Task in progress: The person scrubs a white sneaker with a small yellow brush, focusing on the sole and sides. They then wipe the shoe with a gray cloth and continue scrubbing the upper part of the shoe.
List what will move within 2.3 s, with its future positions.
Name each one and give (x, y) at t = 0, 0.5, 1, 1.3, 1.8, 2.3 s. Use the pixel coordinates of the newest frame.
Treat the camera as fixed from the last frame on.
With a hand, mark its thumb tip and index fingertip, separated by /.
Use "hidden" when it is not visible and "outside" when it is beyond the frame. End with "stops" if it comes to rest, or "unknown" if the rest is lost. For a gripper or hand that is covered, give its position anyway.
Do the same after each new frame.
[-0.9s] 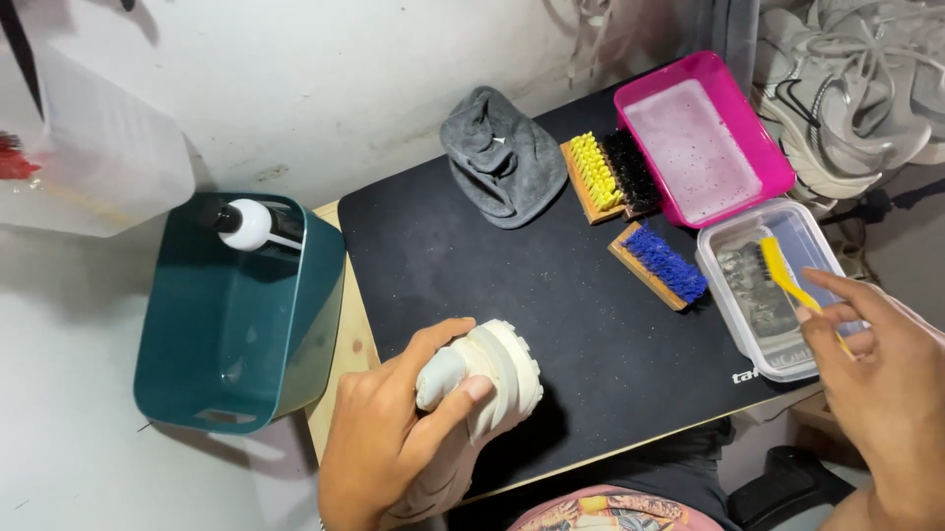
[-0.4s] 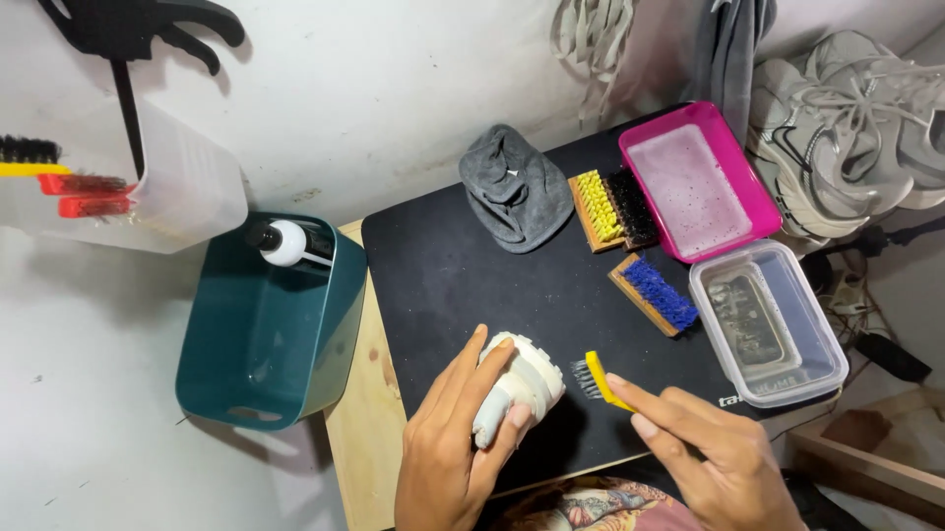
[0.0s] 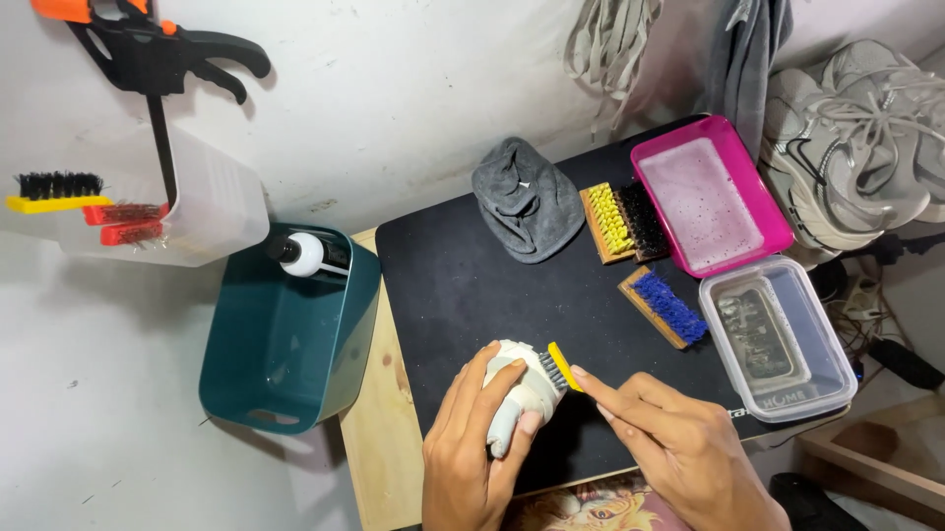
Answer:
white sneaker: (520, 398) (511, 380) (491, 385) (469, 391) (468, 385) (492, 387)
small yellow brush: (571, 381) (546, 345) (550, 346) (543, 352) (540, 336) (533, 340)
left hand: (529, 409)/(521, 366) (513, 389)/(506, 354) (492, 403)/(477, 351) (478, 470)/(446, 325) (494, 404)/(477, 311) (515, 402)/(484, 312)
right hand: (606, 412)/(574, 368) (588, 383)/(552, 350) (574, 361)/(551, 337) (565, 364)/(541, 346) (567, 359)/(543, 336) (565, 364)/(533, 336)

